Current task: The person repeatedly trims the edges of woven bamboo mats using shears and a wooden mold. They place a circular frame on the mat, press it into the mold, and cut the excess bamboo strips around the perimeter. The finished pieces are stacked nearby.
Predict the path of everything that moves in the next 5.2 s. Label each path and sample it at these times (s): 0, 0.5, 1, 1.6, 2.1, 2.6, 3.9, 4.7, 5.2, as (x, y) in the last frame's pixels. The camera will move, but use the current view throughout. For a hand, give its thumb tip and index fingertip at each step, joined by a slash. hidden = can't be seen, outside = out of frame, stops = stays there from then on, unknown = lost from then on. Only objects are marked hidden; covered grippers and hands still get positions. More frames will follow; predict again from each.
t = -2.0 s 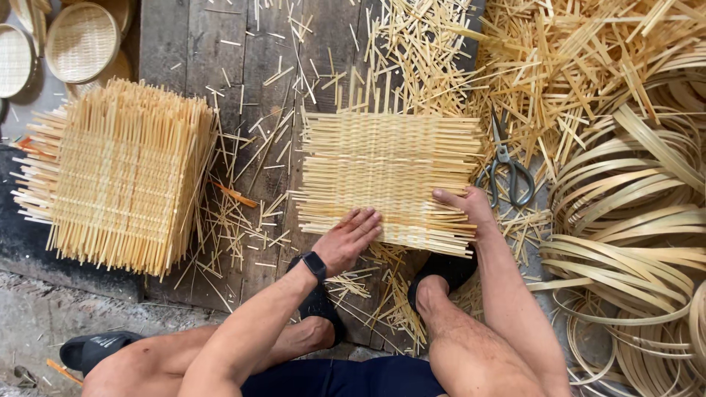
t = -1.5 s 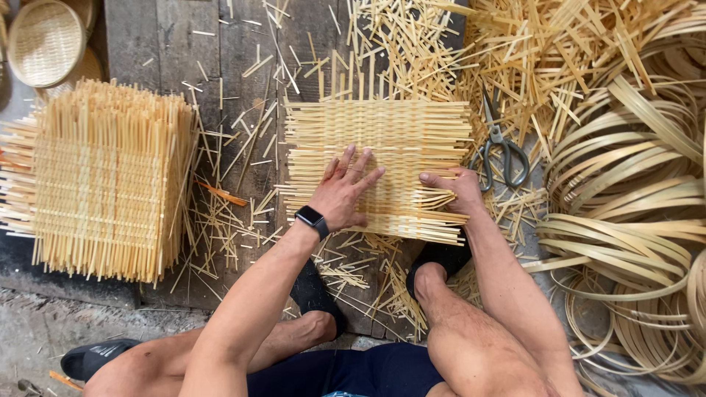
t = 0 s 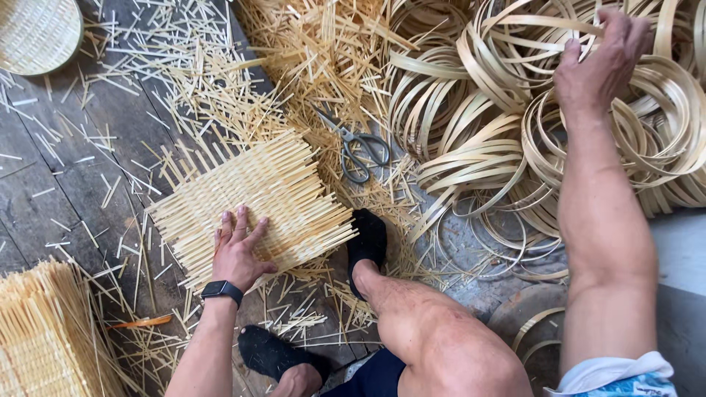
woven bamboo mat: (254, 210) (251, 209) (257, 205) (253, 200) (256, 209) (254, 201) (256, 193) stops
bamboo hoop: hidden hidden hidden hidden (476, 230) (481, 230) (295, 291) (284, 287) (262, 250)
bunch of bamboo hoops: (541, 39) (598, 20) outside outside outside outside hidden hidden hidden
left hand: (275, 271)/(265, 219) (276, 267)/(267, 215) (281, 259)/(270, 209) (277, 257)/(266, 204) (279, 265)/(267, 213) (286, 233)/(264, 190) (181, 263)/(189, 241) (150, 240)/(214, 252) (135, 223)/(159, 245)
right hand: (574, 44)/(598, 20) outside outside (561, 40)/(607, 20) (474, 175)/(484, 184) (448, 185)/(445, 190) (246, 234)/(228, 216) (211, 267)/(202, 221) (276, 140)/(278, 174)

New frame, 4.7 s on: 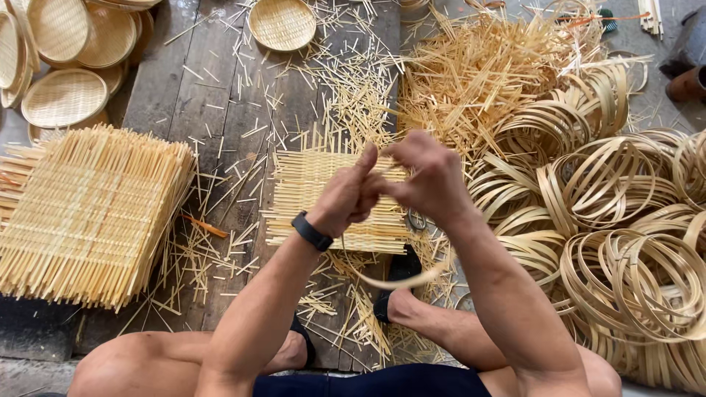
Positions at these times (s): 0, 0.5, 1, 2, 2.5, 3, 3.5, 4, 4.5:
woven bamboo mat: (331, 198) (331, 198) (331, 198) (331, 198) (331, 198) (331, 198) (336, 183) (340, 173) (337, 189)
bamboo hoop: (395, 226) (375, 208) (365, 204) (336, 197) (337, 199) (338, 200) (339, 196) (339, 186) (337, 190)
left hand: (355, 148)/(363, 184) (321, 143)/(321, 164) (309, 141)/(313, 158) (298, 195)/(293, 190) (296, 200)/(291, 195) (299, 203)/(294, 200) (324, 171)/(321, 164) (330, 156)/(327, 157) (329, 153)/(324, 161)
right hand: (376, 182)/(390, 157) (437, 152)/(420, 172) (422, 157)/(405, 172) (374, 195)/(377, 191) (376, 193)/(379, 190) (375, 193)/(379, 190) (325, 229)/(326, 191) (328, 195)/(327, 177) (340, 153)/(340, 156)

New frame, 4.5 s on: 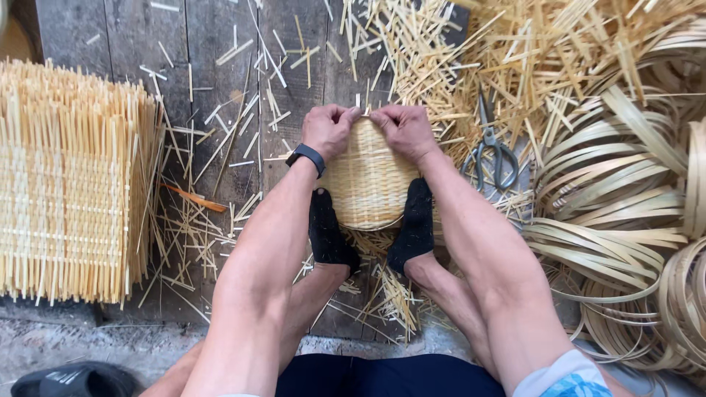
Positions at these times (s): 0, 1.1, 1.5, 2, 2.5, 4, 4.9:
woven bamboo mat: (368, 176) (373, 184) (363, 190) (369, 201) (447, 138) (369, 196) (383, 206)
round wooden mold: hidden hidden hidden hidden (407, 114) (371, 193) (387, 199)
metal shears: (489, 143) (489, 143) (489, 143) (489, 143) (489, 143) (463, 208) (438, 194)
bamboo hoop: (368, 173) (372, 181) (362, 186) (368, 197) (438, 144) (368, 194) (382, 205)
left hand: (358, 110)/(349, 118) (332, 124)/(319, 119) (321, 146)/(318, 155) (359, 172)/(354, 151) (407, 168)/(406, 161) (384, 214)/(352, 162) (387, 223)/(386, 173)
right hand: (375, 117)/(375, 118) (331, 124)/(342, 127) (320, 142)/(346, 137) (557, 211)/(567, 198) (486, 223)/(489, 216) (434, 238)/(439, 231) (453, 219)/(469, 205)

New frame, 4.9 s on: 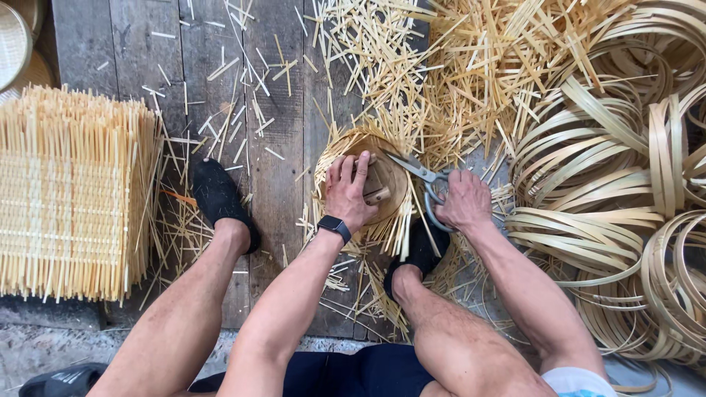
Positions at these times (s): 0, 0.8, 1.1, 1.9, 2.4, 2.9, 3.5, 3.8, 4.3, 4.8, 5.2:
woven bamboo mat: (366, 185) (362, 193) (357, 196) (355, 189) (350, 192) (363, 195) (357, 186) stops
round wooden mold: (371, 180) (365, 193) (362, 198) (361, 193) (353, 191) (366, 195) (359, 187) stops
metal shears: (428, 179) (416, 171) (425, 173) (429, 181) (420, 176) (410, 171) (423, 173) (406, 168) (414, 173) (424, 178) (409, 167)
bamboo hoop: (366, 185) (362, 193) (357, 196) (355, 191) (350, 192) (363, 195) (357, 186) stops
left hand: (375, 204)/(365, 153) (361, 216)/(377, 166) (358, 218)/(381, 175) (354, 215)/(358, 165) (378, 207)/(324, 167) (370, 223)/(354, 159) (369, 216)/(361, 156) (365, 217)/(363, 158) (356, 222)/(370, 166) (375, 213)/(363, 162) (368, 223)/(375, 171)
right hand: (442, 199)/(457, 184) (434, 189)/(448, 177) (434, 190)/(449, 177) (437, 188)/(447, 176) (428, 188)/(441, 172) (431, 189)/(442, 171) (431, 182)/(437, 173) (425, 183)/(438, 167) (429, 179)/(441, 167) (427, 175)/(445, 171) (431, 182)/(438, 177)

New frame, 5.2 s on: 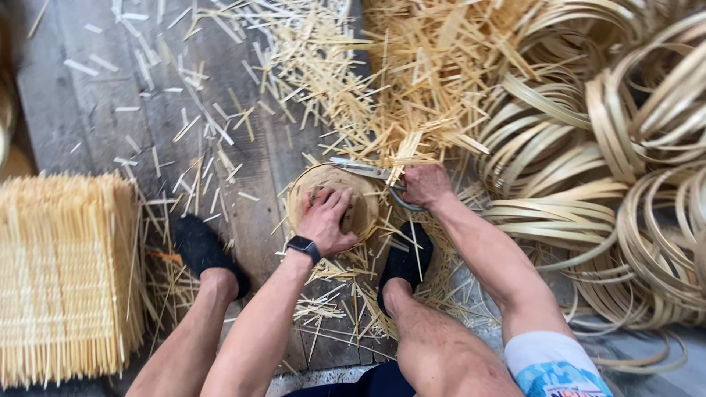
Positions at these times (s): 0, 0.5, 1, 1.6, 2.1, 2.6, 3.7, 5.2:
woven bamboo mat: (333, 206) (342, 205) (330, 220) (343, 220) (338, 221) (342, 220) (338, 194) hidden
round wooden mold: (334, 206) (344, 207) (328, 221) (341, 224) (338, 223) (341, 220) (349, 214) (322, 198)
metal shears: (386, 176) (394, 171) (410, 158) stops
bamboo hoop: (333, 206) (342, 205) (330, 220) (343, 220) (338, 221) (342, 220) (338, 194) hidden
left hand: (352, 238)/(349, 188) (351, 240)/(363, 195) (323, 172)/(315, 170) (347, 179)/(342, 173) (296, 199)/(293, 203) (296, 215)/(295, 213) (314, 214)/(313, 198) (278, 196)/(278, 188)
right hand: (409, 186)/(415, 180) (414, 178)/(417, 172) (407, 193)/(434, 175) (371, 204)/(375, 202) (409, 185)/(423, 178) (382, 215)/(385, 211) (352, 214)/(347, 207) (362, 205)/(349, 202)

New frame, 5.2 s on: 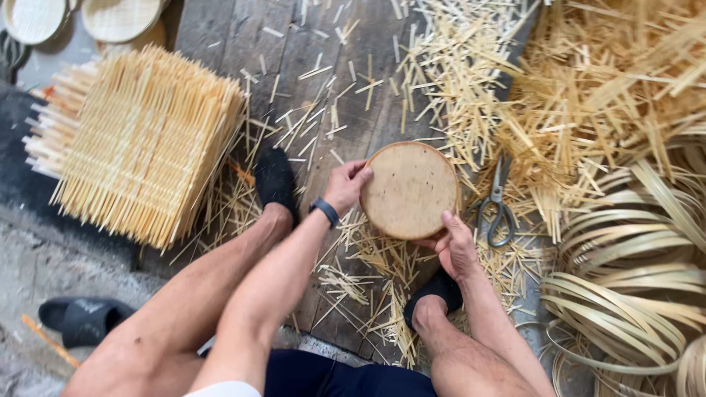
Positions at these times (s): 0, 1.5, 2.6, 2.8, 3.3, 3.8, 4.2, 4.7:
woven bamboo mat: (143, 146) (380, 150) (391, 162) (394, 161) (399, 163) (402, 163) stops
left hand: (368, 169)/(369, 161) (354, 213)/(375, 202) (383, 234)/(416, 187) (382, 233)/(416, 186) (385, 233)/(419, 186) (386, 231)/(420, 186) (384, 233)/(418, 188) (390, 239)/(419, 189)
right hand: (450, 214)/(434, 205) (487, 204)/(454, 195) (687, 257)/(690, 254) outside outside outside outside outside

